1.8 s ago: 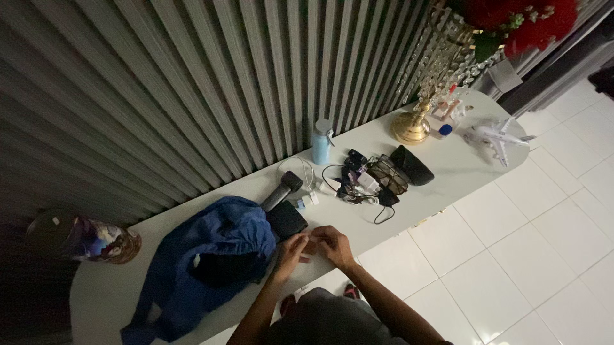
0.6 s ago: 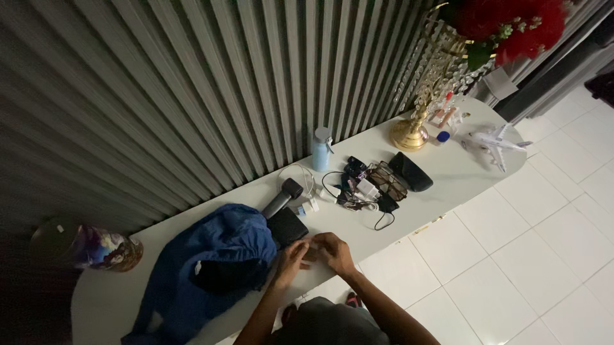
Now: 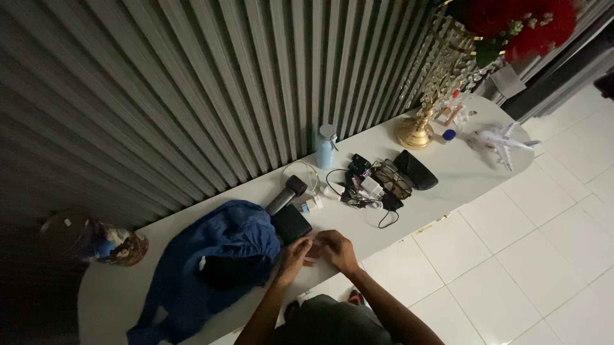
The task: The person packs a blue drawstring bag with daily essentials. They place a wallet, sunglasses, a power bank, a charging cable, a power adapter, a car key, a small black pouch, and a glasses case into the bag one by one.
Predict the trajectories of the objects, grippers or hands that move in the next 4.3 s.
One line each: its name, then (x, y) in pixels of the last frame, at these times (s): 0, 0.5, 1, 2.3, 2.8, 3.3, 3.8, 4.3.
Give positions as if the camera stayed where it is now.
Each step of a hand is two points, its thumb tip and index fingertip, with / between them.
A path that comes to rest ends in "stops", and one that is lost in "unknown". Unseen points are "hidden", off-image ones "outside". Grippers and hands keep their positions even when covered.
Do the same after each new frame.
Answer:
black leather wallet: (291, 223) (291, 223) (291, 223) (291, 223) (291, 223) (291, 223) (302, 237) (315, 247)
left hand: (308, 242)/(313, 238) (308, 242)/(313, 239) (310, 243)/(315, 241) (308, 246)/(309, 243) (314, 245)/(320, 241) (313, 254)/(309, 248) (317, 258)/(296, 237) (318, 254)/(301, 239)
right hand: (327, 246)/(320, 235) (327, 246)/(320, 237) (331, 249)/(323, 237) (333, 258)/(321, 244) (326, 254)/(324, 240) (329, 246)/(326, 234) (308, 248)/(315, 234) (330, 247)/(314, 229)

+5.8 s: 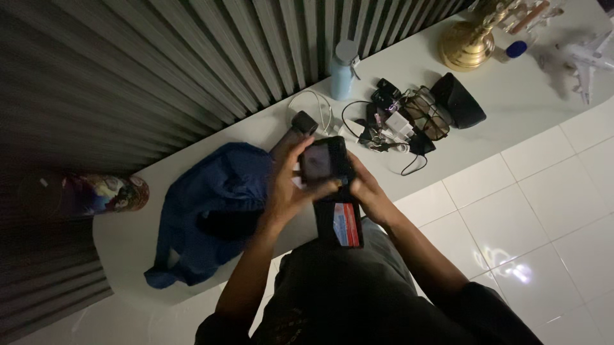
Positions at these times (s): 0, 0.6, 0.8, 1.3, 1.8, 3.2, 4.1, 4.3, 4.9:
black leather wallet: (331, 187) (323, 182) (323, 183) (333, 192) (325, 186) (320, 197) (285, 195) hidden hidden
blue drawstring bag: (216, 209) (216, 209) (216, 209) (216, 209) (216, 209) (221, 208) (237, 211) (239, 209) (235, 211)
left hand: (326, 178)/(306, 143) (294, 144)/(302, 145) (292, 152)/(299, 146) (325, 182)/(300, 145) (310, 180)/(296, 156) (252, 199)/(246, 202) (255, 180)/(251, 170) (283, 186)/(271, 196) (272, 192)/(270, 202)
right hand: (353, 182)/(339, 149) (335, 187)/(329, 175) (336, 185)/(327, 176) (352, 164)/(332, 162) (342, 201)/(339, 174) (331, 209)/(325, 178) (295, 201)/(300, 167) (281, 212)/(280, 200) (274, 202)/(266, 188)

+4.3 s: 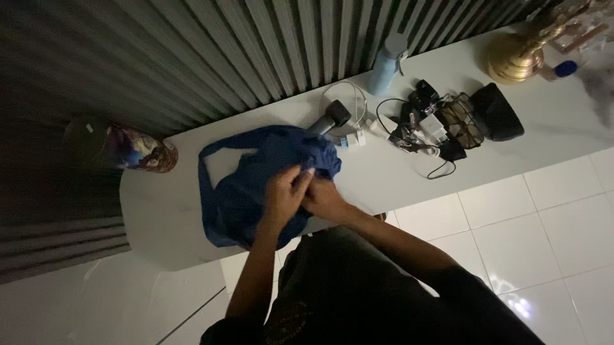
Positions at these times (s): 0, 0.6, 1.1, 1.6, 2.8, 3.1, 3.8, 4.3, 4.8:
gray handheld mini fan: (330, 118) (330, 118) (330, 118) (330, 118) (324, 111) (327, 112) (393, 140) (410, 162) (418, 169)
left hand: (309, 171)/(296, 179) (299, 174)/(295, 184) (295, 174)/(292, 176) (300, 185)/(293, 176) (303, 176)/(302, 184) (312, 164)/(301, 151) (377, 163)/(365, 132) (369, 165)/(375, 153) (374, 179)/(373, 159)
right hand: (300, 198)/(301, 187) (295, 188)/(289, 173) (298, 199)/(299, 188) (336, 207)/(326, 191) (333, 112)/(328, 93) (342, 123)/(334, 100) (380, 152)/(385, 131) (380, 171)/(375, 154) (381, 174)/(377, 169)

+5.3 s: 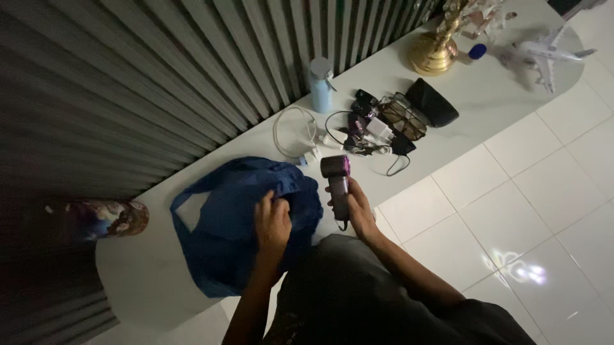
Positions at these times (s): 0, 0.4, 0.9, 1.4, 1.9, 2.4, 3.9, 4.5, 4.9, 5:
gray handheld mini fan: (338, 185) (322, 193) (302, 215) hidden hidden hidden hidden hidden hidden hidden
blue and white charger with white cable: (309, 156) (309, 156) (309, 156) (309, 156) (309, 156) (309, 156) (309, 156) (311, 153) (303, 144) (303, 153)
left hand: (284, 204)/(284, 202) (289, 201)/(284, 178) (269, 189)/(275, 169) (281, 209)/(286, 185) (291, 221)/(295, 196) (278, 216)/(280, 190) (284, 212)/(276, 197) (313, 210)/(308, 197) (311, 213)/(307, 201) (309, 205)/(300, 189)
right hand: (345, 193)/(338, 175) (327, 212)/(322, 194) (316, 225)/(309, 215) (271, 223)/(269, 205) (270, 229)/(266, 224) (262, 228)/(262, 223) (345, 200)/(345, 187) (318, 162)/(306, 145) (310, 154)/(301, 133) (308, 162)/(301, 138)

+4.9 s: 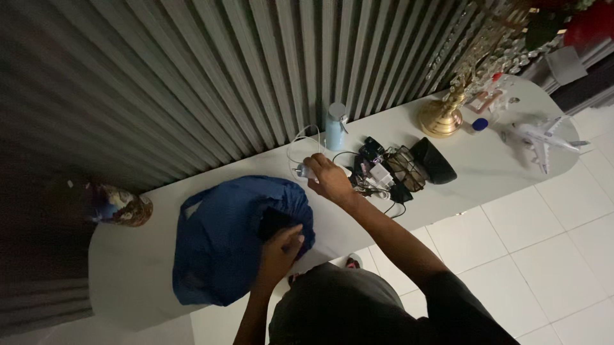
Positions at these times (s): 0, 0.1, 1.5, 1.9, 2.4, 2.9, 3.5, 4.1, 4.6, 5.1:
blue and white charger with white cable: (305, 171) (302, 176) (252, 219) (266, 214) (268, 211) (245, 219) (261, 210) (264, 204) (256, 202) (258, 200)
left hand: (301, 238)/(299, 227) (300, 230)/(295, 214) (260, 218)/(263, 206) (277, 212)/(279, 192) (279, 210)/(281, 197) (243, 217)/(250, 197) (271, 213)/(270, 193) (277, 202)/(277, 181) (266, 197)/(268, 183) (279, 199)/(275, 186)
right hand: (311, 183)/(306, 163) (307, 189)/(304, 166) (282, 213)/(273, 203) (293, 232)/(288, 212) (308, 229)/(307, 217) (333, 209)/(331, 203) (295, 223)/(300, 187) (307, 213)/(305, 194) (327, 187)/(327, 165) (325, 182)/(322, 168)

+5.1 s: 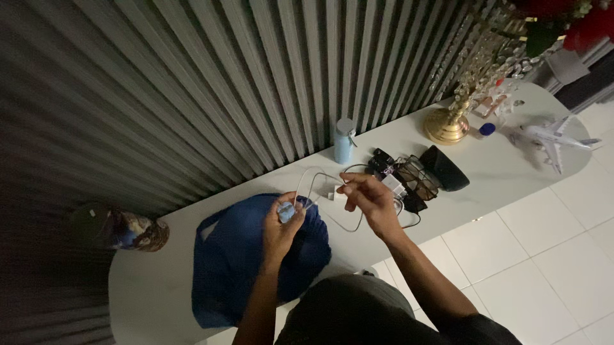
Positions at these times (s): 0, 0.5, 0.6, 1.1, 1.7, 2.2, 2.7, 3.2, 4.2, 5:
blue and white charger with white cable: (287, 212) (278, 213) (279, 215) (290, 217) (304, 218) (305, 211) (300, 212) (288, 220) (297, 235) (317, 232)
left hand: (302, 210)/(296, 197) (290, 207)/(283, 198) (289, 207)/(281, 197) (290, 211)/(289, 196) (295, 210)/(303, 196) (285, 207)/(299, 191) (289, 206)/(293, 189) (280, 212)/(286, 198) (296, 228)/(304, 213) (322, 234)/(329, 211)
right hand: (348, 190)/(344, 177) (395, 177)/(392, 163) (402, 172)/(398, 158) (367, 183)/(359, 175) (316, 226)/(310, 219) (311, 237)/(304, 227) (314, 237)/(317, 226) (351, 209)/(352, 206) (374, 172)/(367, 161) (328, 188)/(317, 182)

